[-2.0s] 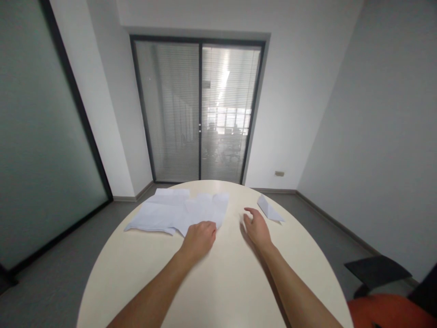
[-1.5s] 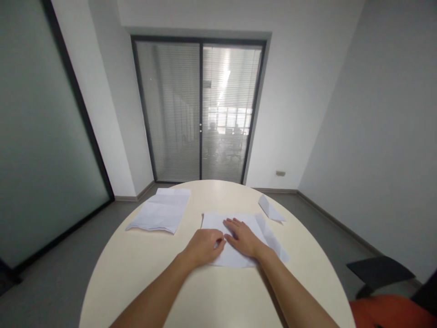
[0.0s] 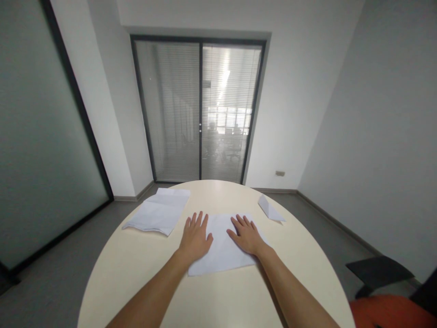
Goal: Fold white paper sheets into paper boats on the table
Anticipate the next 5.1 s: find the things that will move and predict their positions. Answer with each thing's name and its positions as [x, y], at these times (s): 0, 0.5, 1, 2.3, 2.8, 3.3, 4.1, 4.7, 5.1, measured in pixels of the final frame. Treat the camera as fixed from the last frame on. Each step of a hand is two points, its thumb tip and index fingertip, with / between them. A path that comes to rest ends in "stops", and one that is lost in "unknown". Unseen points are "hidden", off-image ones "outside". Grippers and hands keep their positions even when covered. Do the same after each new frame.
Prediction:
white paper sheet: [227, 241] [229, 243] [229, 241] [226, 238] [222, 232] [221, 229] [227, 236] [229, 242] [235, 236]
left hand: [210, 235]/[207, 217] [219, 241]/[219, 226] [219, 240]/[215, 225] [216, 238]/[214, 224] [215, 236]/[207, 222] [214, 233]/[206, 221] [216, 236]/[212, 231] [216, 240]/[215, 230] [216, 234]/[216, 223]
right hand: [229, 231]/[232, 218] [221, 233]/[222, 220] [234, 222]/[239, 213] [222, 232]/[224, 219] [243, 222]/[249, 214] [255, 220]/[253, 215] [248, 223]/[252, 214] [251, 220]/[256, 211] [258, 213]/[256, 212]

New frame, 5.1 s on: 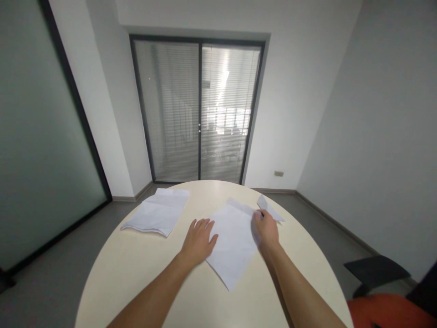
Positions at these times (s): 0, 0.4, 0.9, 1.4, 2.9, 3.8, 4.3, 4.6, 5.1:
white paper sheet: [234, 237] [239, 201] [225, 212] [224, 220] [227, 228] [229, 227] [230, 224] [231, 223] [228, 220]
left hand: [216, 235]/[215, 224] [211, 226]/[208, 209] [202, 228]/[211, 217] [212, 244]/[213, 236] [223, 270]/[229, 244] [220, 265]/[226, 243] [220, 260]/[222, 242] [217, 245]/[218, 242] [210, 227]/[209, 229]
right hand: [257, 214]/[255, 212] [259, 207]/[256, 204] [234, 223]/[229, 220] [234, 226]/[230, 230] [231, 231]/[231, 220] [238, 226]/[236, 222] [235, 229]/[233, 220] [236, 230]/[234, 220] [237, 218]/[230, 226]

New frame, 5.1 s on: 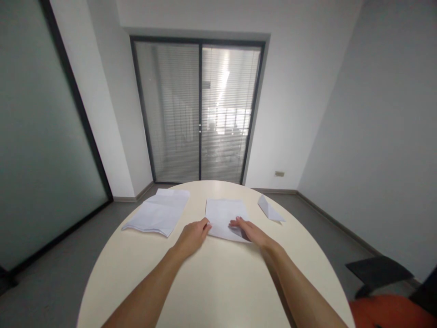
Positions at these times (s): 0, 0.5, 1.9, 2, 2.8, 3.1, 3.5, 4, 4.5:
white paper sheet: [227, 220] [223, 217] [225, 218] [225, 217] [227, 221] [227, 229] [227, 230] [225, 235] [222, 235]
left hand: [210, 226]/[209, 229] [201, 218]/[199, 221] [205, 220]/[201, 218] [204, 220]/[201, 219] [205, 223]/[201, 229] [206, 225]/[202, 229] [204, 228]/[202, 222] [222, 246]/[222, 229] [219, 242]/[218, 227]

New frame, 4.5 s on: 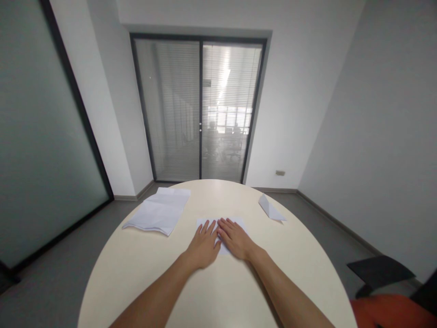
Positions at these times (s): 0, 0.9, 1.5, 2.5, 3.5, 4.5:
white paper sheet: [223, 235] [222, 234] [221, 234] [219, 230] [221, 226] [218, 222]
left hand: [220, 242]/[220, 227] [219, 243]/[217, 226] [214, 238]/[214, 221] [218, 239]/[217, 224] [220, 239]/[217, 225] [220, 233]/[218, 227]

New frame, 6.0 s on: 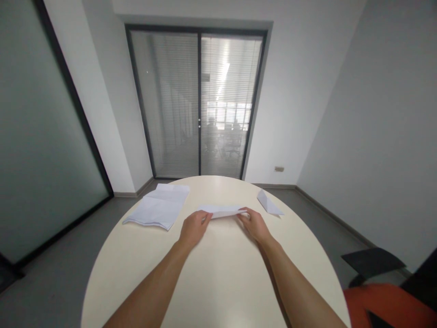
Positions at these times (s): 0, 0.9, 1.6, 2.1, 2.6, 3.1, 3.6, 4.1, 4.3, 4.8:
white paper sheet: [224, 211] [226, 217] [216, 216] [220, 216] [219, 216] [218, 214] stops
left hand: [211, 214]/[211, 220] [207, 212]/[208, 207] [219, 227]/[217, 221] [223, 238]/[219, 223] [218, 234]/[219, 222] [215, 230]/[218, 222] [212, 230]/[217, 221] [214, 223]/[215, 223] [213, 222]/[214, 222] [211, 225]/[218, 222]
right hand: [238, 214]/[236, 212] [242, 207]/[244, 204] [223, 225]/[219, 219] [237, 222]/[234, 213] [230, 224]/[229, 215] [223, 229]/[221, 220] [221, 241]/[220, 223] [229, 220]/[226, 217] [231, 219]/[228, 215] [234, 222]/[230, 214]

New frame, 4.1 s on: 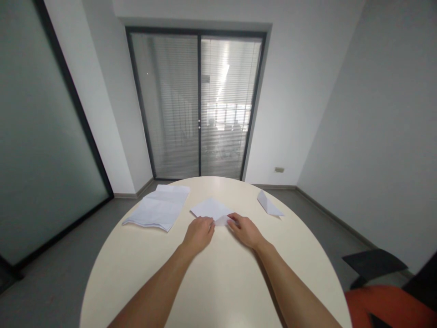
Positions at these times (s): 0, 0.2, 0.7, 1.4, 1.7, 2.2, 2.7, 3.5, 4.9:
white paper sheet: [215, 212] [214, 214] [215, 215] [216, 216] [218, 220] [218, 220] [218, 219] [217, 219] [217, 222]
left hand: [214, 224]/[215, 224] [213, 223]/[214, 222] [211, 226]/[217, 223] [214, 229]/[220, 228] [221, 237]/[225, 232] [222, 239]/[227, 231] [222, 237]/[227, 230] [222, 241]/[228, 233] [222, 248]/[231, 233]
right hand: [229, 221]/[226, 218] [231, 220]/[228, 215] [234, 223]/[230, 215] [221, 229]/[223, 218] [230, 225]/[228, 215] [228, 226]/[225, 216] [227, 227]/[219, 220] [230, 223]/[227, 219] [232, 223]/[227, 221]

